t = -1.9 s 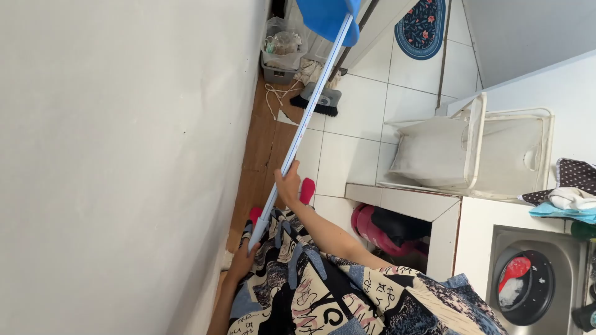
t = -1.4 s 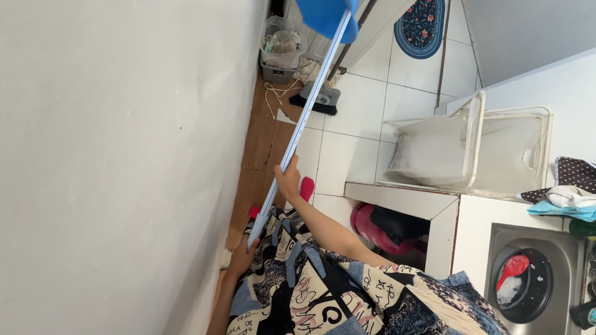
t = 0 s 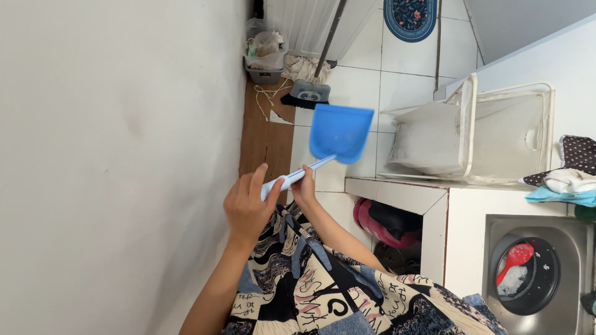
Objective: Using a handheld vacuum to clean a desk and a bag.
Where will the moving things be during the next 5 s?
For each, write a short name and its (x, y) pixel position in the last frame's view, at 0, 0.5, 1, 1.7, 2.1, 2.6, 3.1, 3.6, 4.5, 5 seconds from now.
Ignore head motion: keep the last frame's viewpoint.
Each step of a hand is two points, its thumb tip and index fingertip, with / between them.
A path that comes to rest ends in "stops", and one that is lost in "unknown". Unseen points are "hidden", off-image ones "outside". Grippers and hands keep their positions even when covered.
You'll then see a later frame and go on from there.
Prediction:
blue long-handled dustpan: (340, 133) (316, 137) (293, 120) (274, 101) (275, 96) (278, 95) (282, 96) (288, 84) (274, 95) (268, 89)
broom with dark handle and gray head: (330, 39) (330, 39) (330, 39) (330, 39) (330, 39) (338, 15) (376, 21) (377, 31) (258, 37) (226, 14)
left hand: (280, 179)/(264, 166) (321, 114)/(316, 115) (303, 67)/(301, 62) (269, 26)/(272, 19) (260, 35)/(260, 31) (264, 33)/(264, 30) (268, 32)/(267, 28) (264, 14)/(264, 9) (231, 25)/(231, 19) (236, 17)/(230, 0)
right hand: (307, 165)/(301, 168) (306, 143)/(295, 154) (364, 140)/(355, 145) (353, 45)/(363, 41) outside outside outside outside outside outside

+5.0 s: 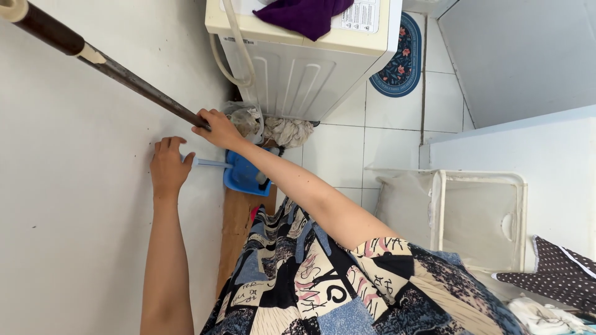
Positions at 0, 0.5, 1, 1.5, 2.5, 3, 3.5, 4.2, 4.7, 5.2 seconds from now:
broom with dark handle and gray head: (194, 119) (187, 112) (200, 121) (226, 132) hidden hidden hidden hidden hidden hidden
white door with metal handle: (521, 56) (521, 56) (521, 56) (521, 56) (521, 56) (521, 56) outside outside outside outside
left hand: (191, 156)/(183, 144) (186, 131)/(156, 108) (241, 146)/(228, 126) (357, 148)/(359, 123) (488, 41)/(494, 20) (569, 15)/outside (590, 43)/outside outside outside outside
right hand: (191, 129)/(197, 120) (190, 128)/(190, 105) (265, 153)/(268, 144) (362, 177)/(358, 173) (510, 60)/(516, 58) outside outside outside outside outside

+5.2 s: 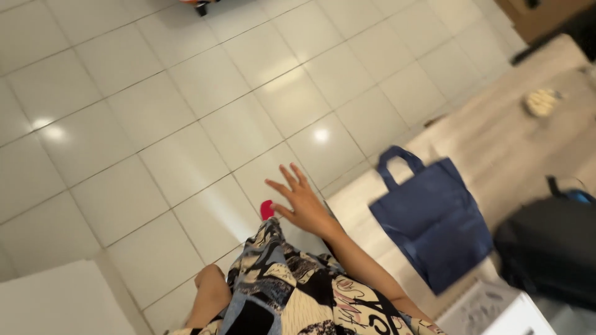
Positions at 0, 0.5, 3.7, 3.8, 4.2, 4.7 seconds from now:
white door with metal handle: outside (188, 238) outside outside outside outside
left hand: (223, 289)/(220, 287) (212, 279)/(206, 281) unknown
right hand: (269, 210)/(266, 183) (243, 168)/(236, 147) outside outside outside outside

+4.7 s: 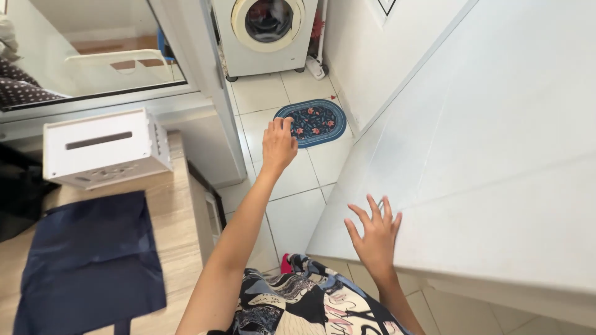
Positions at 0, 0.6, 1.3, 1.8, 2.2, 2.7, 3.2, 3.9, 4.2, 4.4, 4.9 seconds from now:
white door with metal handle: (470, 167) (454, 205) (454, 205) (454, 205) hidden hidden hidden hidden hidden hidden hidden
left hand: (291, 139)/(290, 119) (315, 86)/(311, 73) outside outside outside outside outside outside unknown
right hand: (346, 222)/(350, 208) (388, 213)/(391, 205) (378, 85)/(381, 83) (363, 10)/(364, 9) outside outside outside outside outside outside outside

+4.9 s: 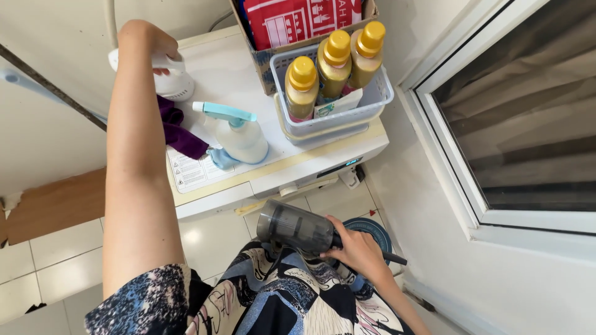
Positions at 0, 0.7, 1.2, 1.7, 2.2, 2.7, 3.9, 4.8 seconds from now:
gray translucent vacuum dust cup with nozzle: (299, 228) (307, 241) (317, 234) (385, 209) (411, 224) (419, 221) (414, 234) (405, 227)
white handheld vacuum body: (170, 76) (149, 102) (103, 128) (202, 167) (378, 247) (434, 284) hidden outside
left hand: (175, 58)/(167, 66) (119, 62)/(129, 79) (36, 110)/(59, 112) (91, 187)/(77, 154) (239, 186)/(266, 153) (271, 197)/(300, 168) (335, 124)/(359, 90) (314, 105)/(304, 81)
right hand: (321, 258)/(328, 214) (334, 268)/(335, 223) (335, 266)/(340, 211) (388, 227)/(429, 195) (428, 223)/(461, 215) (434, 223)/(465, 218) (385, 247)/(430, 214) (384, 249)/(416, 210)

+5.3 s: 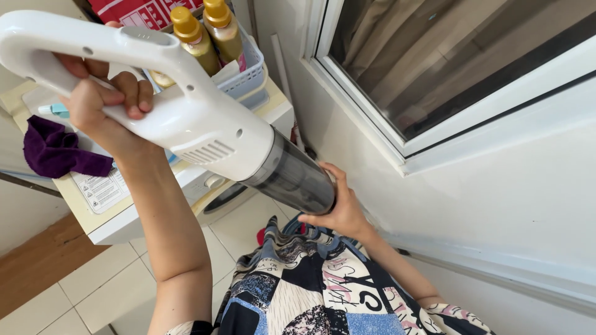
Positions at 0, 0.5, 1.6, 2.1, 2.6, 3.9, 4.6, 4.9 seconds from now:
gray translucent vacuum dust cup with nozzle: (298, 180) (290, 185) (306, 196) (310, 191) (281, 175) (142, 224) (39, 248) (18, 209)
white handheld vacuum body: (186, 116) (210, 113) (215, 133) (244, 118) (304, 96) (257, 175) (173, 207) (172, 217)
left hand: (105, 85)/(81, 57) (140, 46)/(150, 41) (147, 42)/(168, 80) (176, 46)/(191, 62) (292, 21)/(275, 52) (138, 246)/(143, 225) outside/(5, 237) outside
right hand: (301, 219)/(323, 162) (301, 217)/(298, 167) (309, 230)/(315, 178) (329, 218)/(313, 181) (321, 201)/(334, 135) (316, 154)/(317, 151) (246, 194)/(222, 185) (232, 230)/(217, 226)

